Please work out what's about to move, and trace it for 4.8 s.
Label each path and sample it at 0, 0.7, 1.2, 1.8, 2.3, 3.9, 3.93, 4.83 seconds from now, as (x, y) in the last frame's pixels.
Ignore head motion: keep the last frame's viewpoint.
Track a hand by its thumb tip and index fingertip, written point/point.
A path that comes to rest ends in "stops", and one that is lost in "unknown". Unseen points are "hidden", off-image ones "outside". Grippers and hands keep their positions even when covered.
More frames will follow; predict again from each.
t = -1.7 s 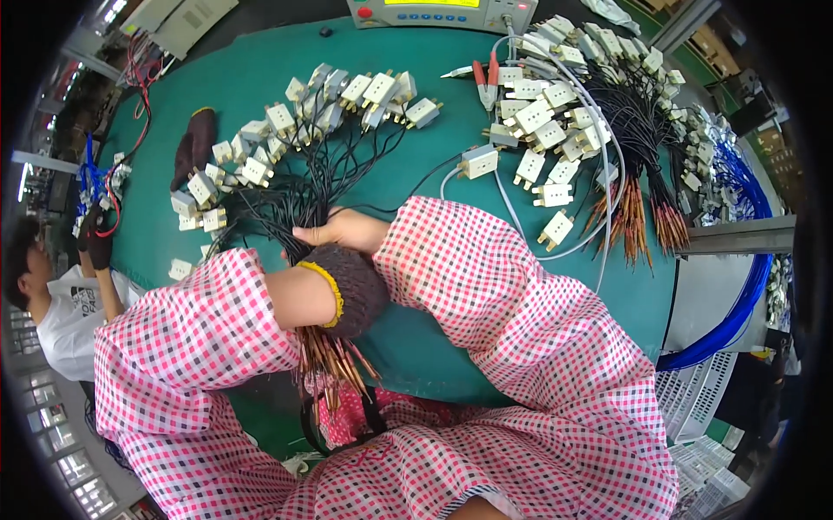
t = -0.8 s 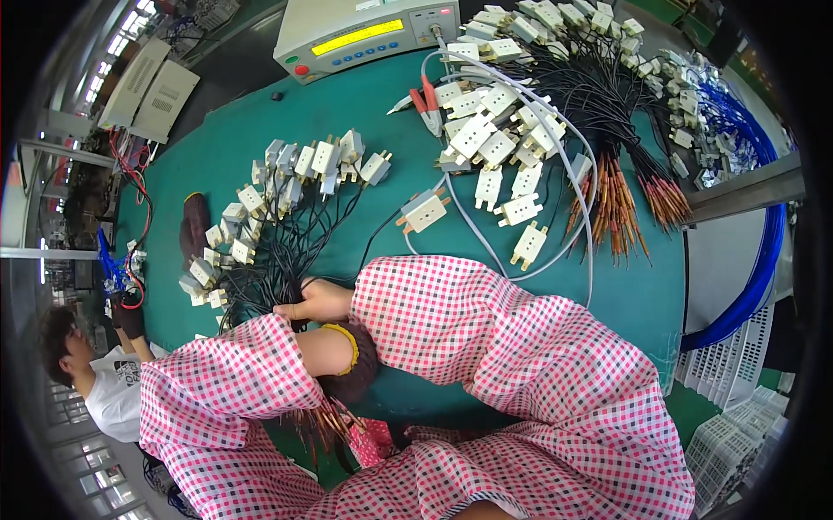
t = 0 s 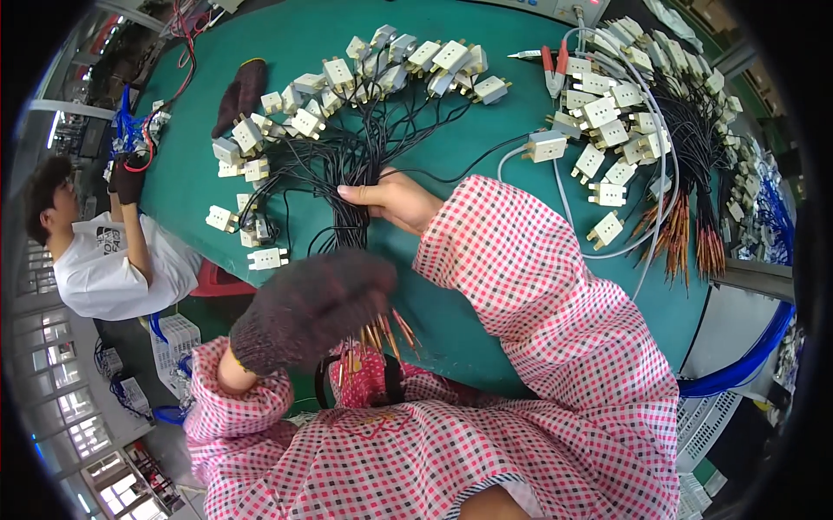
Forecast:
bundle of black wires with white connectors: (349, 175) (344, 171) (342, 171) (351, 166) (344, 171) (351, 158) (351, 161) (360, 147)
left hand: (374, 322)/(382, 291) (303, 250)/(299, 239) (370, 263)/(357, 250) (340, 238)/(338, 210) (335, 229)/(378, 220) (342, 238)/(367, 217) (348, 232)/(369, 211) (327, 182)/(353, 174)
right hand: (339, 187)/(330, 184) (335, 187)/(338, 198) (356, 217)/(335, 207) (361, 212)/(337, 196) (364, 199)/(350, 184) (345, 171)/(330, 167) (346, 172)/(332, 166) (344, 169)/(352, 135)

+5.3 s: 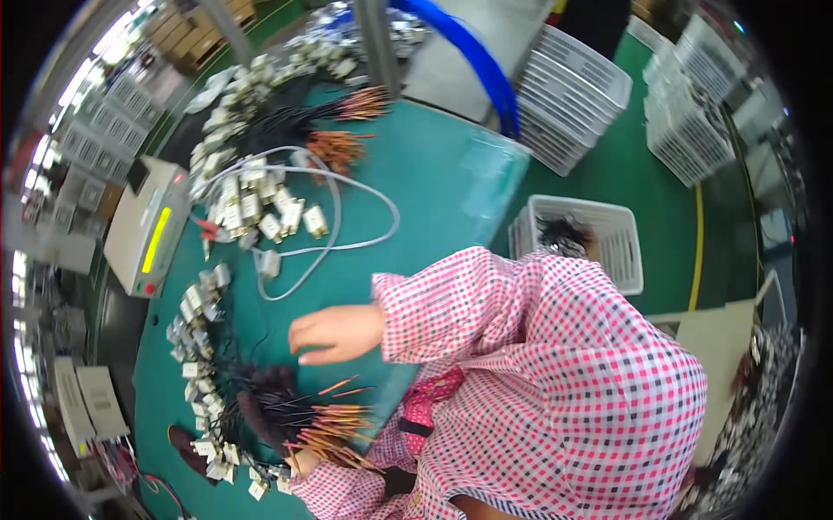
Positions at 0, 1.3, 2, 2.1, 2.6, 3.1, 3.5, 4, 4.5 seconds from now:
bundle of black wires with white connectors: (241, 383) (261, 454) (277, 306) (342, 223) (622, 37) (574, 23) (548, 8) outside outside
left hand: (242, 396)/(249, 367) (283, 482)/(276, 458) (302, 389)/(265, 333) (375, 283)/(351, 235) (592, 133)/(602, 99) (588, 38)/(589, 51) (564, 21)/(560, 30) outside/(513, 5) outside
right hand: (310, 359)/(302, 345) (441, 248)/(448, 248) (429, 244)/(437, 238) (409, 245)/(417, 235) (429, 265)/(434, 251) (639, 419)/(637, 425) (635, 377)/(633, 379) (662, 248)/(660, 252) (658, 272)/(658, 281)

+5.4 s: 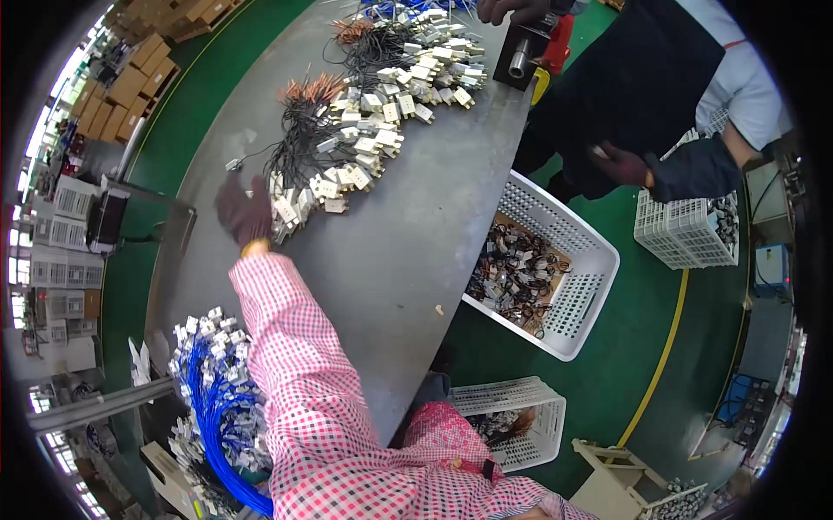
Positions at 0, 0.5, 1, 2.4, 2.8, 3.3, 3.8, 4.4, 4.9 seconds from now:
left hand: (257, 177)/(235, 173) (397, 294)/(361, 271) outside outside outside outside outside outside/(240, 519) outside
right hand: (532, 485)/(530, 487) (575, 480)/(571, 480) outside/(423, 517) outside outside outside outside stops

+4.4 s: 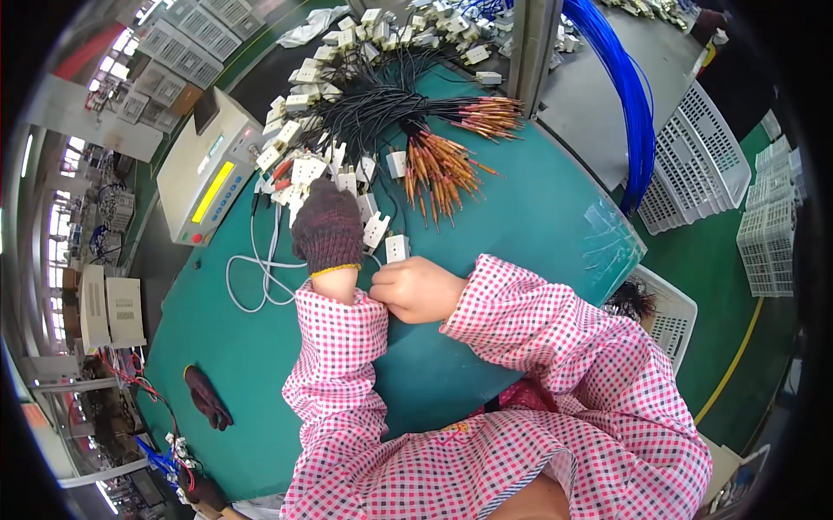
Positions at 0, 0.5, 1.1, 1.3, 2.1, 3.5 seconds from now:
bundle of black wires with white connectors: (371, 114) (371, 114) (371, 114) (371, 114) (371, 114) (214, 150)
gray test leads with red and black clips: (276, 214) (292, 203) (262, 213) (254, 252) hidden hidden
left hand: (341, 195)/(327, 195) (285, 177)/(288, 175) (212, 210)/(208, 215) (226, 254)/(208, 263) (351, 129)/(355, 98) (177, 109)/(166, 107)
right hand: (389, 300)/(382, 296) (393, 298)/(391, 295) (399, 296)/(399, 294) (391, 301)/(388, 298) (403, 308)/(407, 307) (399, 284)/(404, 283)

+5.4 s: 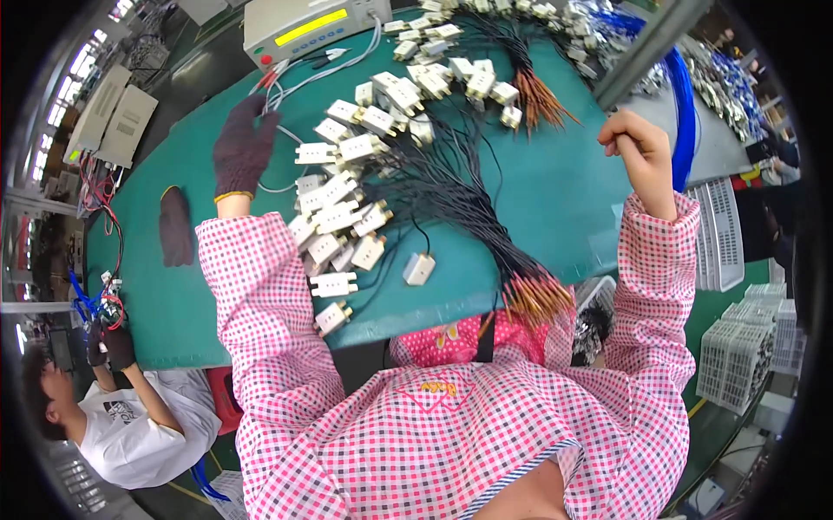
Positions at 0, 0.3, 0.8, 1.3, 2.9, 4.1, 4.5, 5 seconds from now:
gray test leads with red and black clips: (289, 81) (289, 81) (289, 81) (274, 88) (735, 211) (497, 212) (506, 237) (505, 242)
left hand: (274, 114)/(262, 99) (240, 134)/(227, 131) (250, 144)/(242, 136) (249, 143)/(242, 135) (192, 151)/(189, 132) (480, 232)/(474, 205) (526, 271)/(489, 221) (528, 270)/(504, 235)
right hand: (617, 134)/(604, 135) (460, 19)/(446, 14) (345, 61)/(326, 51) (270, 79)/(270, 72) (751, 206)/(744, 178) (531, 159)/(506, 153) (554, 78)/(538, 73) (644, 29)/(650, 25)

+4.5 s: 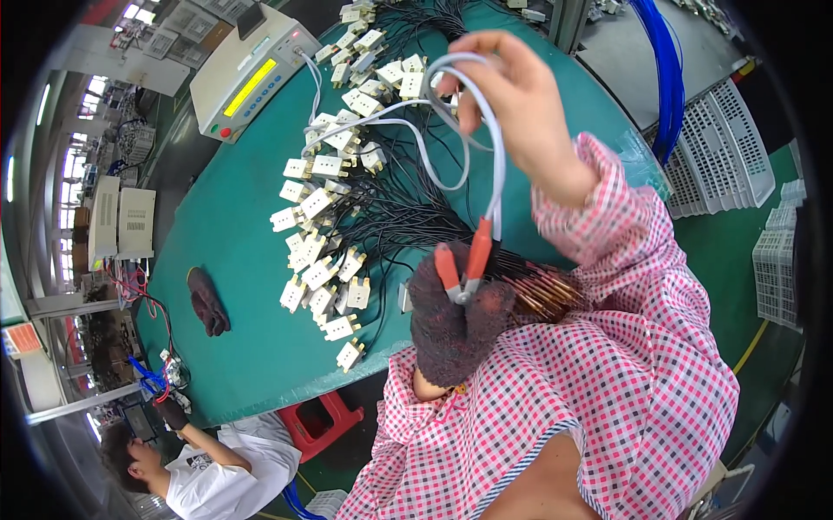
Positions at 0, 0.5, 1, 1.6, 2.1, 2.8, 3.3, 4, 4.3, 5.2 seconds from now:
bundle of black wires with white connectors: (391, 218) (391, 218) (391, 218) (391, 218) (391, 218) (391, 218) (368, 196) (357, 168) stops
gray test leads with red and black clips: (471, 257) (473, 262) (391, 257) (429, 262) (400, 322) (354, 208) (334, 179) (346, 244) (343, 243) (339, 252)
left hand: (500, 290)/(448, 247) (501, 289)/(464, 260) (353, 282)/(375, 252) (386, 260)/(419, 250) (370, 322)/(374, 303) (400, 338)/(370, 326) (377, 257)/(347, 241) (364, 297)/(336, 276) (366, 300)/(340, 284) (358, 286)/(335, 272)
right hand: (465, 58)/(448, 58) outside (617, 115)/(570, 100) (415, 273)/(379, 258) (371, 362)/(348, 334) (337, 233)/(307, 214) (313, 185)/(298, 181) (338, 252)/(327, 262) (334, 252)/(327, 263) (331, 263)/(326, 268)

